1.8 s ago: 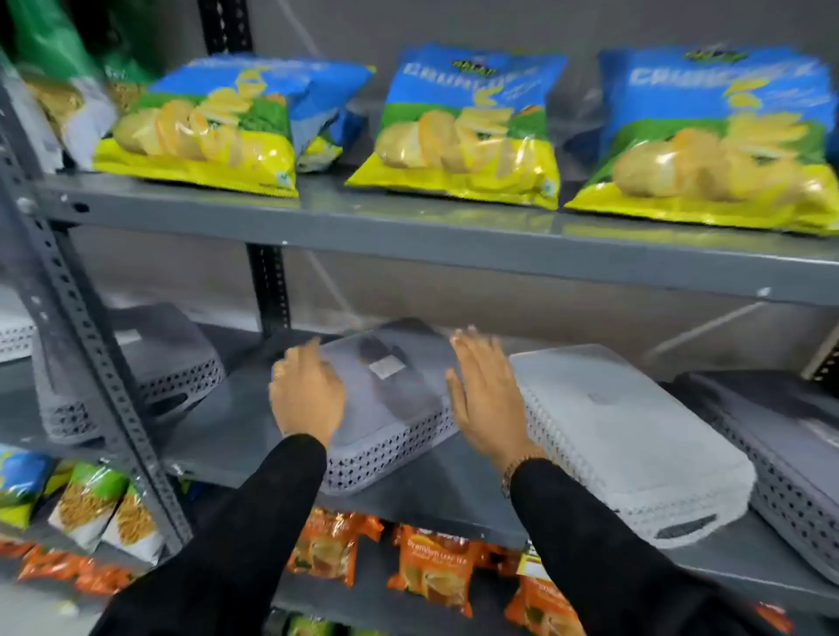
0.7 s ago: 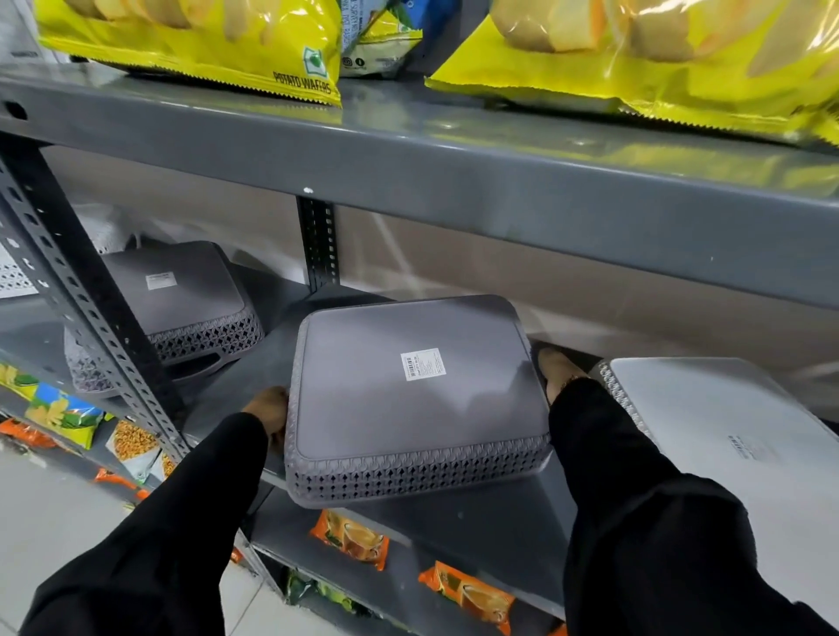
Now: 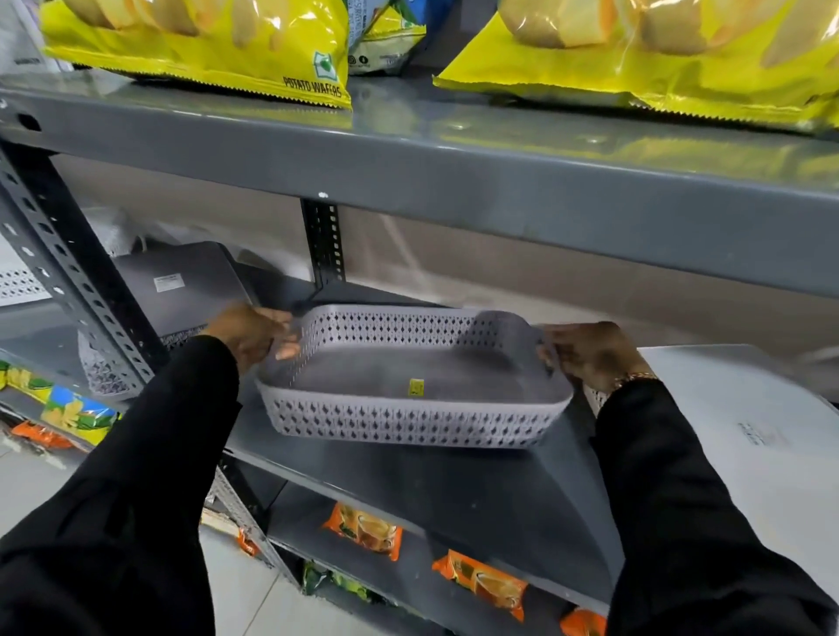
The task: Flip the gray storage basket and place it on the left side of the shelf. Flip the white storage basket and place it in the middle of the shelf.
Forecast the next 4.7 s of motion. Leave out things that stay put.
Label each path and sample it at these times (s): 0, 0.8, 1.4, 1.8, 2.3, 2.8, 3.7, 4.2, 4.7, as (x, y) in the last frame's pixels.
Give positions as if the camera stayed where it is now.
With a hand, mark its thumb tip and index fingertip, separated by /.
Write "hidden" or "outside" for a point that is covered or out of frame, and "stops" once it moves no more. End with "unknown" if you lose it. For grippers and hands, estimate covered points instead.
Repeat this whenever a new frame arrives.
gray perforated storage basket: (414, 376) (385, 401) (372, 377) stops
white perforated storage basket: (747, 446) (747, 446) (747, 446) (719, 479) (682, 445) (721, 397) (664, 491) (790, 546) (790, 546)
left hand: (289, 334)/(292, 328) (267, 344)/(262, 349) (515, 354)/(518, 330) (632, 338)/(610, 347) (593, 321)/(557, 331) (614, 322)/(636, 342) (526, 413)/(507, 401) (712, 422)/(692, 406) outside
right hand: (546, 339)/(542, 342) (516, 406)/(517, 412) outside outside outside outside outside outside outside

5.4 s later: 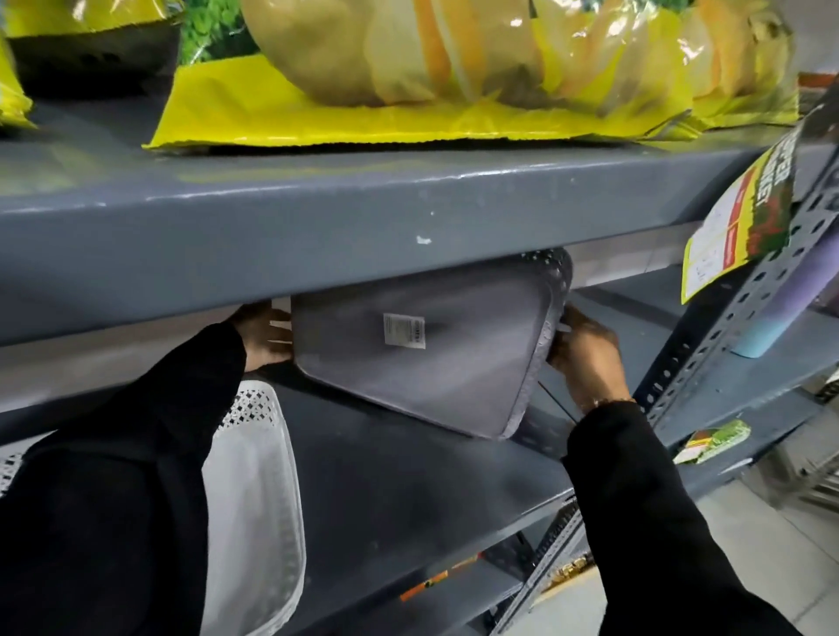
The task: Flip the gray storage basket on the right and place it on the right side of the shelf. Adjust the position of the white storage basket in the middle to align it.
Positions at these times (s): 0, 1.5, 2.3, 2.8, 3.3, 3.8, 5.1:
white perforated storage basket: (243, 505) (243, 505) (136, 529) (146, 473) (149, 462) (141, 502) (110, 553)
gray perforated storage basket: (430, 344) (464, 393) stops
left hand: (277, 287)/(307, 319) (121, 466)/(113, 429) outside outside outside outside outside
right hand: (557, 311)/(538, 320) (327, 434)/(354, 399) (300, 460)/(306, 447) (286, 414)/(293, 410) (284, 401)/(286, 404) (289, 438)/(294, 438) (266, 482)/(288, 461)

